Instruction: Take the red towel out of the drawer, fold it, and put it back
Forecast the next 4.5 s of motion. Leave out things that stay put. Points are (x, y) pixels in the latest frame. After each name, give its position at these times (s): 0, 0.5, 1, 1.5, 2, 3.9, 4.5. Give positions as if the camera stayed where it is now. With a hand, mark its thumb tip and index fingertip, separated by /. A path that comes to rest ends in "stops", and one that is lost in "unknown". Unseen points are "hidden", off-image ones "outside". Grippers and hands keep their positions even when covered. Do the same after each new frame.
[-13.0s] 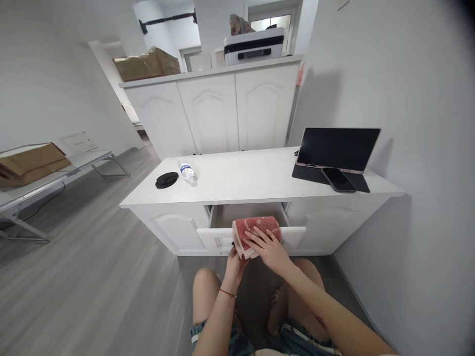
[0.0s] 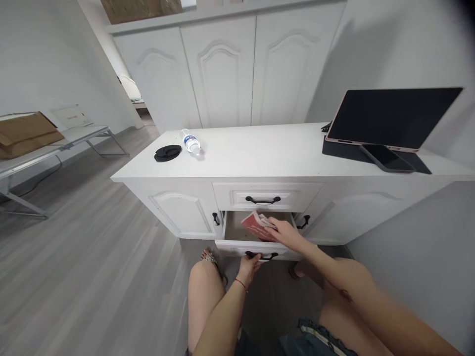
red patterned towel: (259, 226) (233, 243) (261, 238) (289, 238) (295, 241) (252, 245) (288, 245)
white drawer with black handle: (262, 251) (266, 248) (265, 241) (267, 241) (268, 241) (265, 241) (269, 239)
right hand: (265, 227)/(264, 227) (238, 254)/(231, 252) (268, 249)/(261, 249) (292, 250)/(284, 247) (293, 251)/(287, 244) (268, 241)/(264, 236) (305, 244)/(305, 240)

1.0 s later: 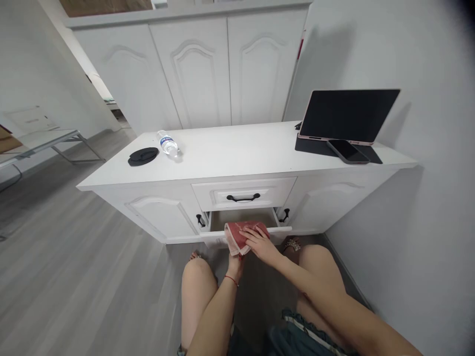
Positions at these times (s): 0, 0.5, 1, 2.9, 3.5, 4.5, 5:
red patterned towel: (244, 235) (270, 232) (276, 235) (236, 243) (270, 239) (268, 248) (265, 250)
white drawer with black handle: (243, 238) (246, 238) (247, 238) (244, 239) (247, 236) (247, 211) (251, 220)
right hand: (251, 246)/(244, 247) (274, 244)/(267, 242) (275, 245)/(270, 239) (251, 238)/(247, 233) (285, 237)/(285, 233) (280, 245)/(279, 241) unknown

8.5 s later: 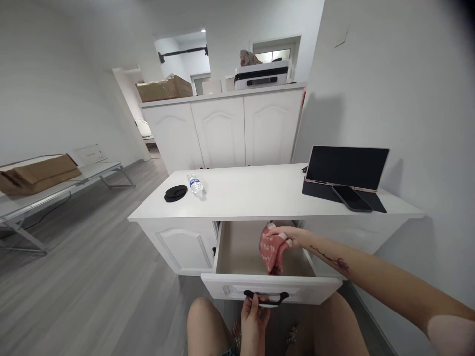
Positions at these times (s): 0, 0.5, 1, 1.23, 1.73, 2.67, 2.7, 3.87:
red patterned towel: (273, 247) (235, 267) (235, 258) (237, 245) (242, 230) (267, 230) (267, 229) (266, 266)
right hand: (265, 234)/(269, 237) (240, 279)/(238, 275) (238, 267)/(235, 270) (238, 258)/(231, 257) (242, 241)/(234, 238) (271, 241)/(266, 237) (272, 242)/(267, 238) (277, 287)/(271, 286)

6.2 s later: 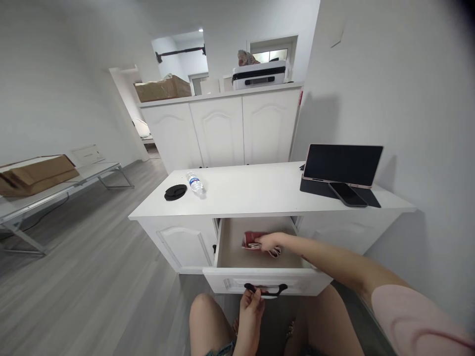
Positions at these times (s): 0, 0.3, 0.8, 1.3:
red patterned towel: (258, 242) (262, 242) (223, 240) (230, 245)
white drawer with black handle: (266, 283) (266, 278) (259, 257) (262, 253)
left hand: (258, 290)/(256, 293) (258, 283)/(256, 287) (256, 261)/(252, 266) unknown
right hand: (264, 253)/(256, 248) (265, 241)/(254, 236) (229, 248)/(222, 237) (228, 258)/(217, 253)

